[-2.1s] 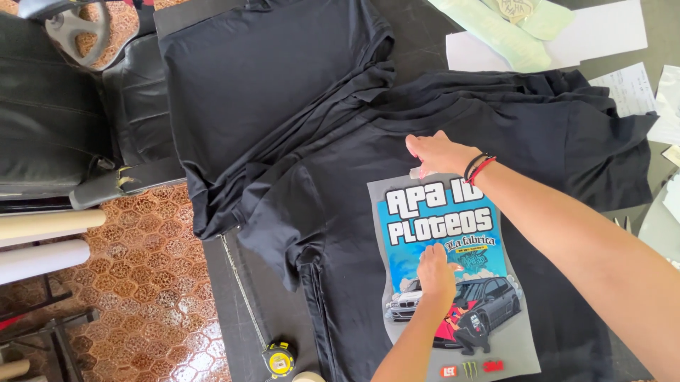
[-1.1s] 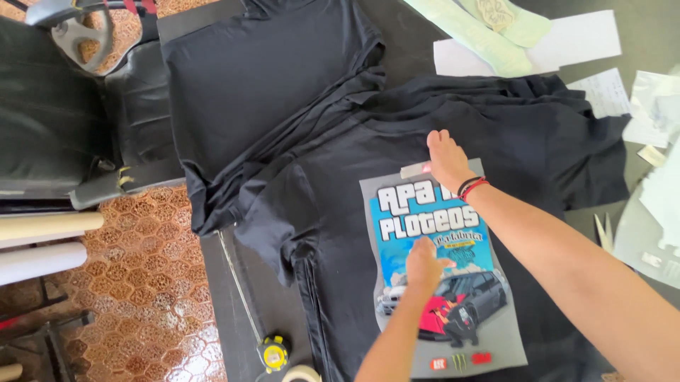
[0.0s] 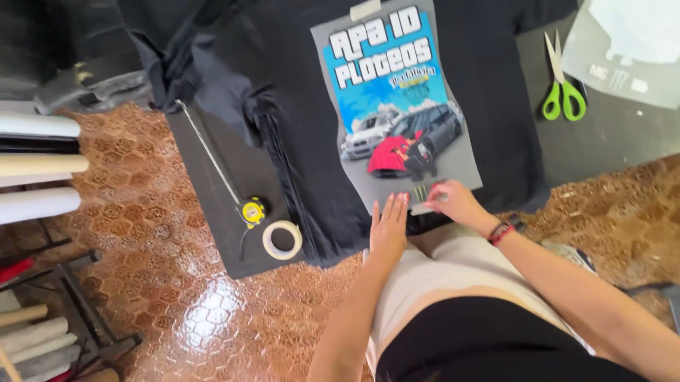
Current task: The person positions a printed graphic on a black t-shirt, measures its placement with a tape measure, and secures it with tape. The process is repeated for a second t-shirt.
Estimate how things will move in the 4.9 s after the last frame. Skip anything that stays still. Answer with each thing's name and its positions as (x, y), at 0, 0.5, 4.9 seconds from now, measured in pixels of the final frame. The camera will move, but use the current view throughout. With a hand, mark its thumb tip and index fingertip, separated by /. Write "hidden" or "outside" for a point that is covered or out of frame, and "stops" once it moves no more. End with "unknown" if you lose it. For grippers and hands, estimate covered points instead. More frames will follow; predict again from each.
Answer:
black t-shirt: (159, 21) (159, 21) outside
short strip of masking tape: (422, 208) (410, 204) outside
left hand: (401, 224)/(406, 201) (395, 238)/(404, 211) unknown

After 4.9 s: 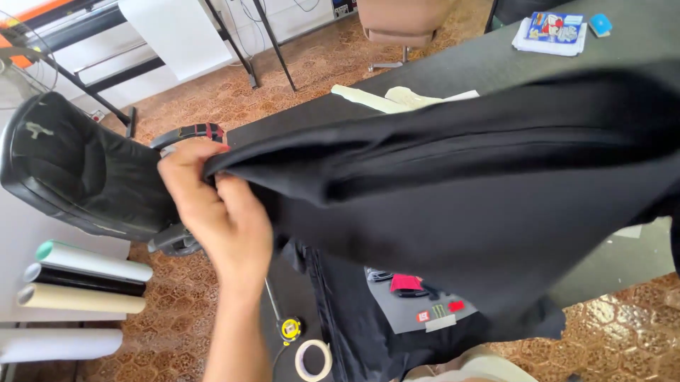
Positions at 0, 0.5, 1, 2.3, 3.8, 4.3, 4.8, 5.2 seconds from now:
black t-shirt: (467, 202) (464, 236) (462, 257) (405, 226) (405, 244) stops
printed car graphic transfer sheet: hidden (598, 162) hidden hidden (656, 126) (578, 137) (476, 151) (407, 234)

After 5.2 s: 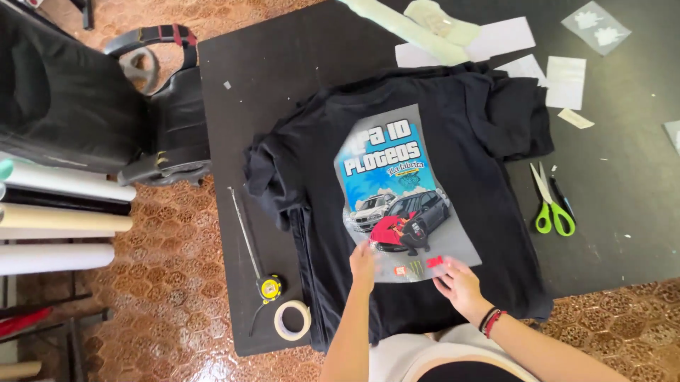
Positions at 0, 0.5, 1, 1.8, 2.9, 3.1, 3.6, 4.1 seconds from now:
printed car graphic transfer sheet: (402, 196) (400, 209) (401, 210) (402, 212) (437, 191) (436, 188) (419, 205) (403, 212)
left hand: (369, 248)/(375, 247) (372, 273)/(374, 281) (377, 291)/(376, 296) (377, 293)/(376, 298) (323, 208)/(314, 193) (315, 203)/(307, 189) (330, 211)/(322, 207) (359, 245)/(357, 250)
right hand: (448, 262)/(449, 259) (467, 277)/(468, 283) (470, 276)/(473, 282) (472, 280)/(475, 285) (474, 189)/(473, 171) (473, 195)/(472, 174) (446, 213)/(444, 191) (431, 220)/(430, 197)

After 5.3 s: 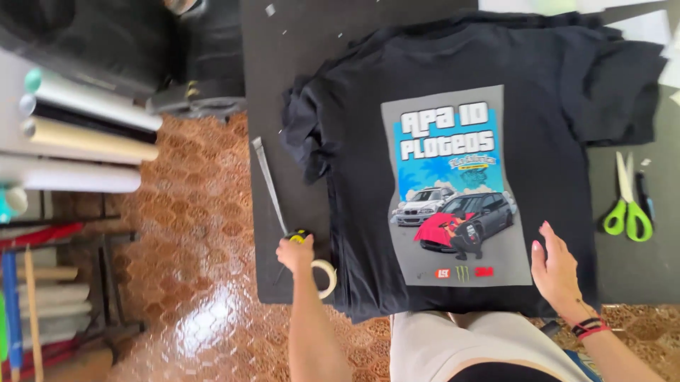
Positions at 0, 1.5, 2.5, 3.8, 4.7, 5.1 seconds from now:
yellow and black tape measure: (297, 239) (445, 179) stops
left hand: (311, 235)/(286, 241) (454, 178)/(443, 171) (454, 174)/(445, 167) (452, 170)/(439, 169) stops
right hand: (538, 245)/(545, 224) (487, 129)/(496, 131) (482, 123)/(492, 130) (485, 96)/(491, 102) stops

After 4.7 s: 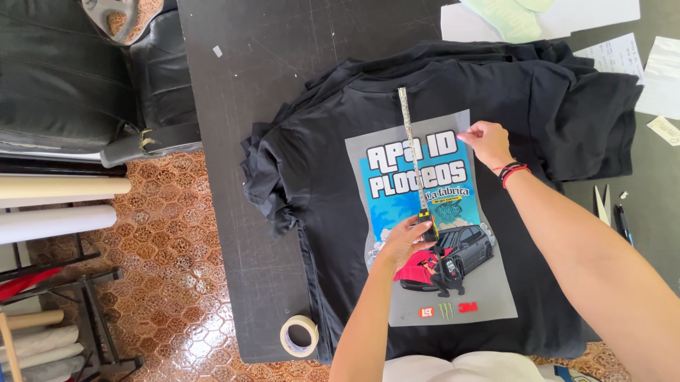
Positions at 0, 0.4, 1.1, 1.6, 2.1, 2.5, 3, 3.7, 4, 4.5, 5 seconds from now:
yellow and black tape measure: (427, 226) (427, 226) (459, 240) (465, 228) (437, 208) (432, 210) stops
left hand: (431, 223)/(421, 216) (432, 223)/(423, 216) (477, 271)/(455, 230) (329, 258)/(306, 243) (333, 250)/(320, 232) (341, 242)/(323, 224) (341, 244)/(322, 225) (377, 233)/(369, 241) stops
right hand: (459, 135)/(466, 136) (459, 135)/(467, 136) (454, 252)/(451, 220) (460, 239)/(443, 224) (432, 218)/(418, 208) (425, 225)/(421, 205) (424, 233)/(421, 210) stops

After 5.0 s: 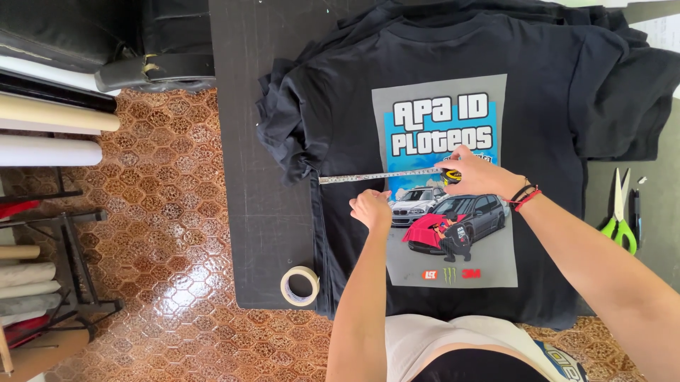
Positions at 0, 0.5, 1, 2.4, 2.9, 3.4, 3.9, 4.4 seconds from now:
yellow and black tape measure: (452, 176) (451, 176) (455, 217) (429, 223) (426, 190) (435, 184) stops
left hand: (389, 193)/(383, 198) (389, 193)/(382, 198) (454, 223)/(444, 211) (453, 215)/(445, 213) (448, 186)/(438, 185) (460, 181)/(449, 181) stops
right hand: (444, 192)/(439, 171) (444, 191)/(440, 170) (455, 240)/(450, 206) (574, 192)/(586, 177) (564, 206)/(576, 187) (561, 205)/(573, 186) (572, 185)/(578, 179) (564, 156)/(586, 159)

